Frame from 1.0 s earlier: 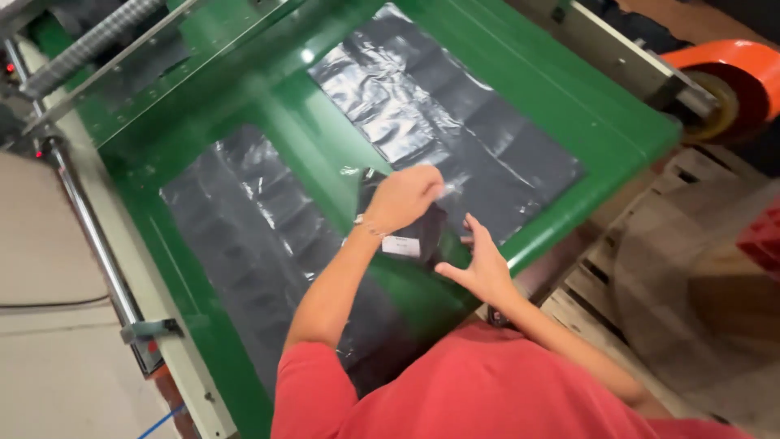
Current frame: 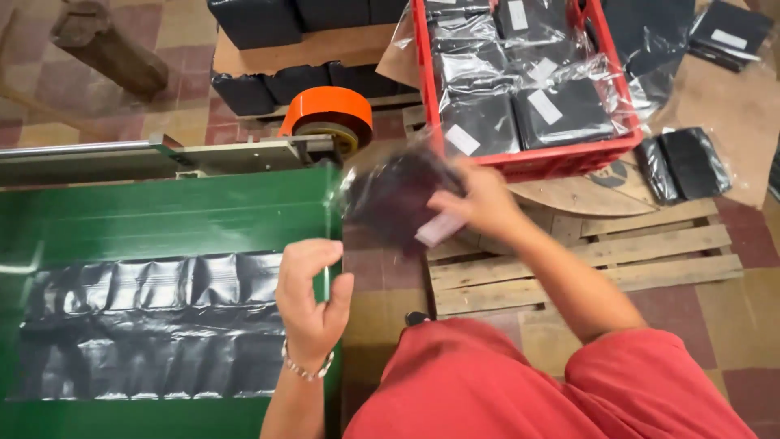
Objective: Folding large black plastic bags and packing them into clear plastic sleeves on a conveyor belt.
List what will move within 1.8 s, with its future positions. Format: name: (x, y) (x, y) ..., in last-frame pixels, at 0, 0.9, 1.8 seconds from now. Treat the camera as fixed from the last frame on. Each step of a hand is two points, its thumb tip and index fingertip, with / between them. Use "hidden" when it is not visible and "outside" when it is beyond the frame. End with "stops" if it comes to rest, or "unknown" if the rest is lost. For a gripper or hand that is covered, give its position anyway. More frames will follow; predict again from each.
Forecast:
left hand: (346, 277)/(339, 257) (303, 370)/(293, 370) (310, 363)/(273, 376)
right hand: (433, 198)/(446, 175) (387, 55)/(386, 55) (254, 283)/(259, 262)

